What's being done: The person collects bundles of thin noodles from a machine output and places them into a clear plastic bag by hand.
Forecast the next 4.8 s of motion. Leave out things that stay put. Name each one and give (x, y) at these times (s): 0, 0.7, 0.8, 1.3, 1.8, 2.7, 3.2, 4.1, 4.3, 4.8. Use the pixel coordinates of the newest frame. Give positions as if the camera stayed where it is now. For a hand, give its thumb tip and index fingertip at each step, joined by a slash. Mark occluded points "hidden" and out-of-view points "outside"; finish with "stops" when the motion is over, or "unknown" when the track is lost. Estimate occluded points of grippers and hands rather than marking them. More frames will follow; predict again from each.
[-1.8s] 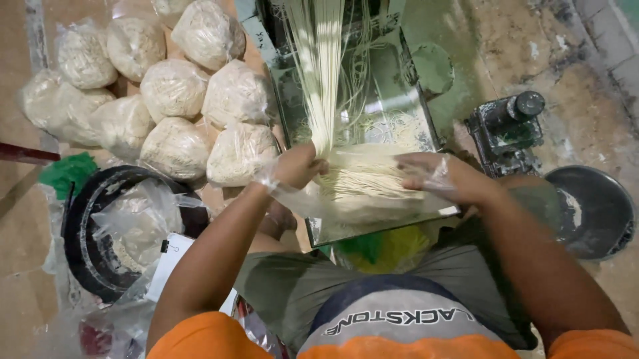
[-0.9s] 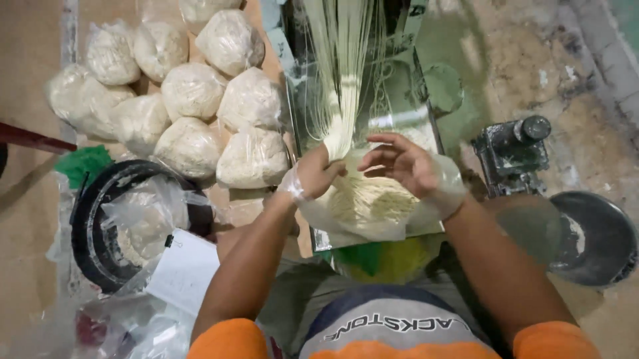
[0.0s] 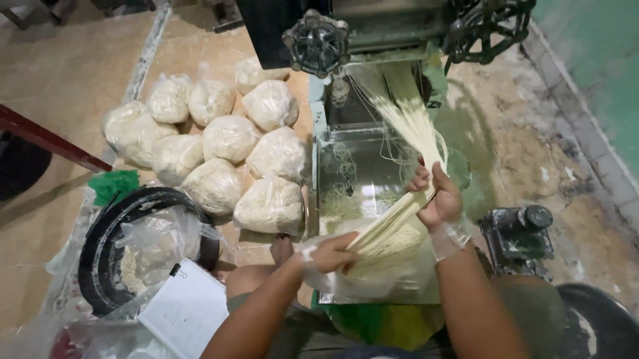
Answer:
clear plastic bag: (381, 267) (378, 269) (380, 270) (394, 255) (393, 254) (395, 262) (390, 276) (372, 275) (378, 282) (388, 261)
bundle of thin pale noodles: (409, 204) (374, 191) (378, 190) (386, 203) (365, 224) (363, 222) (402, 214) (381, 202) (385, 199) (392, 196)
left hand: (355, 261)/(359, 255) (366, 156)/(396, 168) (369, 144)/(392, 154) (371, 148)/(368, 148) (370, 214)/(364, 223) (359, 237)/(351, 218) (402, 239)/(404, 240) (365, 192)/(392, 212) (383, 161)/(406, 166) (373, 135)/(376, 140)
right hand: (434, 162)/(416, 159) (361, 222)/(365, 226) (367, 230)/(371, 236) (431, 272)/(436, 259) (431, 261)/(439, 244) (410, 246)/(404, 230) (423, 194)/(381, 200) (366, 217)/(365, 217) (370, 235)/(370, 240) (431, 265)/(427, 265)

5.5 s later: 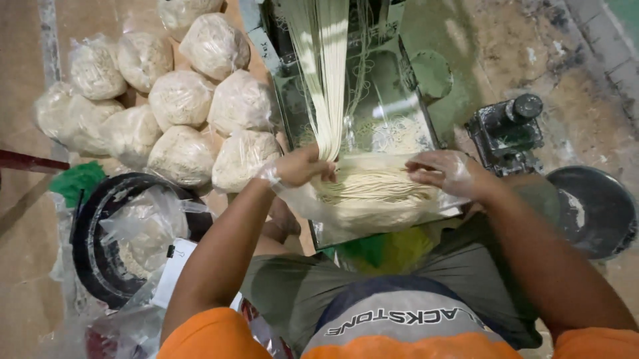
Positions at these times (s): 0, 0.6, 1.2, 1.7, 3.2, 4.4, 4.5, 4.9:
clear plastic bag: (371, 194) (372, 185) (367, 194) (351, 212) (369, 196) (371, 208) (371, 207) (360, 182)
bundle of thin pale noodles: (337, 168) (338, 154) (336, 148) (382, 154) (339, 159) (327, 143) (325, 145) (357, 143)
left hand: (336, 168)/(328, 177) (328, 150)/(317, 155) (341, 161)/(342, 165) (394, 212)/(389, 230) (332, 123)/(336, 122) (335, 181)/(333, 171) (330, 181)/(328, 179) (344, 163)/(362, 134)
right hand: (415, 183)/(410, 168) (425, 148)/(402, 130) (414, 205)/(381, 160) (392, 127)/(352, 125) (423, 184)/(418, 172) (323, 220)/(334, 193) (321, 222)/(332, 195) (384, 169)/(378, 179)

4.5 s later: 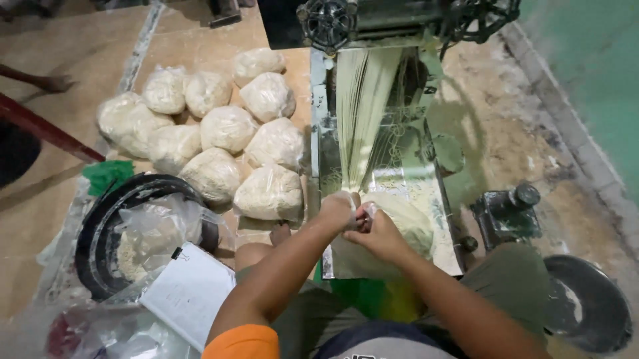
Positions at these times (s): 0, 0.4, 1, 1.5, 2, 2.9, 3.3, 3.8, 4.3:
clear plastic bag: (387, 239) (386, 224) (391, 232) (395, 235) (397, 241) (401, 241) (544, 286) outside (631, 301)
bundle of thin pale noodles: (352, 184) (380, 189) (380, 189) (380, 189) (380, 189) (380, 189) (440, 223) (487, 271) (485, 274)
left hand: (354, 211)/(352, 210) (379, 186)/(397, 168) (387, 214)/(395, 173) (392, 225)/(407, 188) (393, 238)/(406, 197) (419, 207)/(420, 191) (501, 224)/(489, 226) (454, 272)/(450, 272) (499, 291)/(499, 285)
right hand: (343, 238)/(356, 219) (411, 197)/(404, 205) (424, 202)/(412, 206) (446, 212)/(419, 214) (459, 221)/(426, 215) (434, 214)/(439, 225) outside outside (625, 296)/outside

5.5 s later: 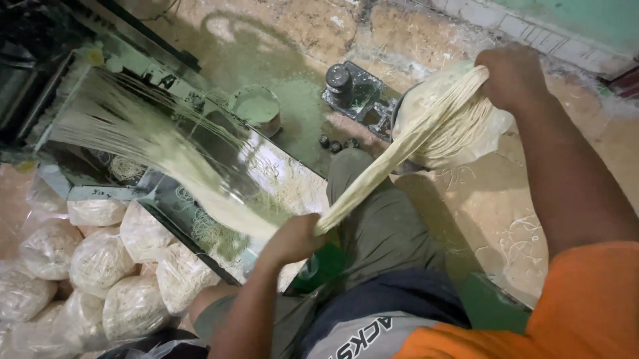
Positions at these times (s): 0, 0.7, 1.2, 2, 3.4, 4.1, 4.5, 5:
bundle of thin pale noodles: (389, 160) (392, 170) (372, 189) (393, 150) (370, 191) (378, 154) (395, 137) (378, 162)
left hand: (320, 236)/(325, 230) (367, 223)/(365, 211) (340, 234)/(344, 219) (328, 205)/(321, 201) (353, 212)/(349, 202) (289, 195)/(282, 196) (327, 172)/(334, 167) (357, 176)/(356, 174)
right hand: (481, 91)/(477, 65) (372, 218)/(336, 193) (383, 196)/(367, 186) (476, 84)/(477, 75) (366, 206)/(349, 180) (448, 127)/(445, 117) (487, 85)/(491, 56) (387, 168)/(383, 129)

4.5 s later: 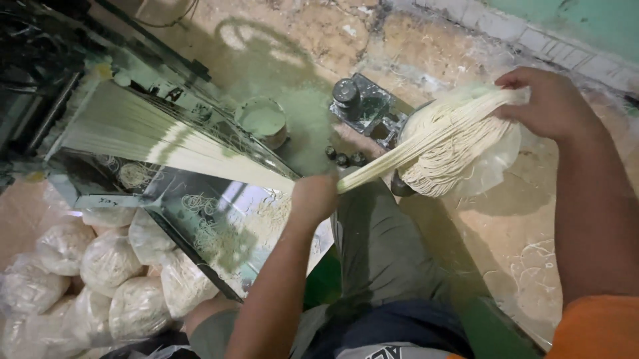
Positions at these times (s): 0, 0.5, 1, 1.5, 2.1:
bundle of thin pale noodles: (399, 155) (381, 179) (389, 186) (380, 188) (380, 195)
left hand: (326, 193)/(333, 187) (356, 199)/(356, 196) (362, 213)/(356, 204) (342, 211)/(339, 212) (314, 196)/(316, 206)
right hand: (494, 113)/(499, 82) (386, 196)/(382, 156) (367, 206)/(350, 179) (337, 217)/(327, 184) (330, 200)/(337, 206)

